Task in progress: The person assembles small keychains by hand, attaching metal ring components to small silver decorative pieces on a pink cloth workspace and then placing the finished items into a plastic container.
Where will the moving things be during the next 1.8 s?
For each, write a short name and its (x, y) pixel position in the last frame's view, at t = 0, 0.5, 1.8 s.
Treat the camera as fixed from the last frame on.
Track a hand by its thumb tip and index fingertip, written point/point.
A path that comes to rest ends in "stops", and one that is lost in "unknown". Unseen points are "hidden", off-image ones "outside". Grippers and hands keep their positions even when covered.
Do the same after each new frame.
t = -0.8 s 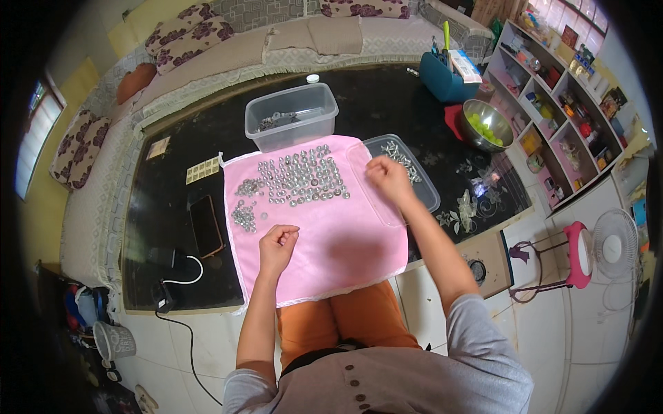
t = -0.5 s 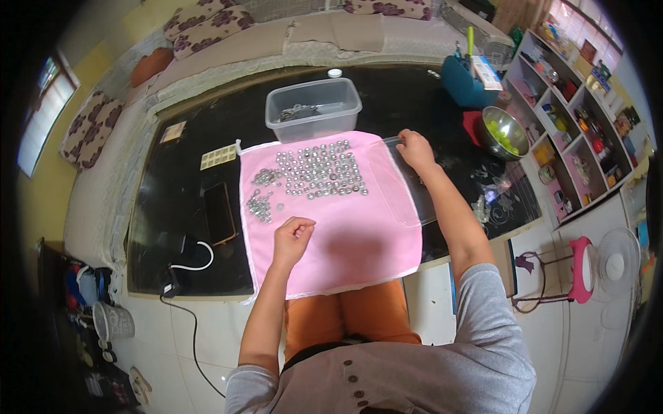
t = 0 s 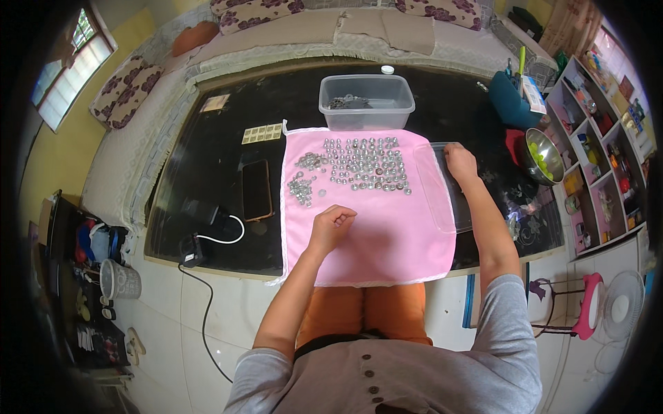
small silver screw: hidden (383, 213) (359, 212)
small flat silver washer: (322, 193) (322, 193) (353, 213)
left hand: (352, 218)/(353, 215) (322, 195)/(321, 191) (351, 216)/(352, 210)
right hand: (449, 155)/(449, 151) (384, 213)/(385, 209) (360, 216)/(361, 209)

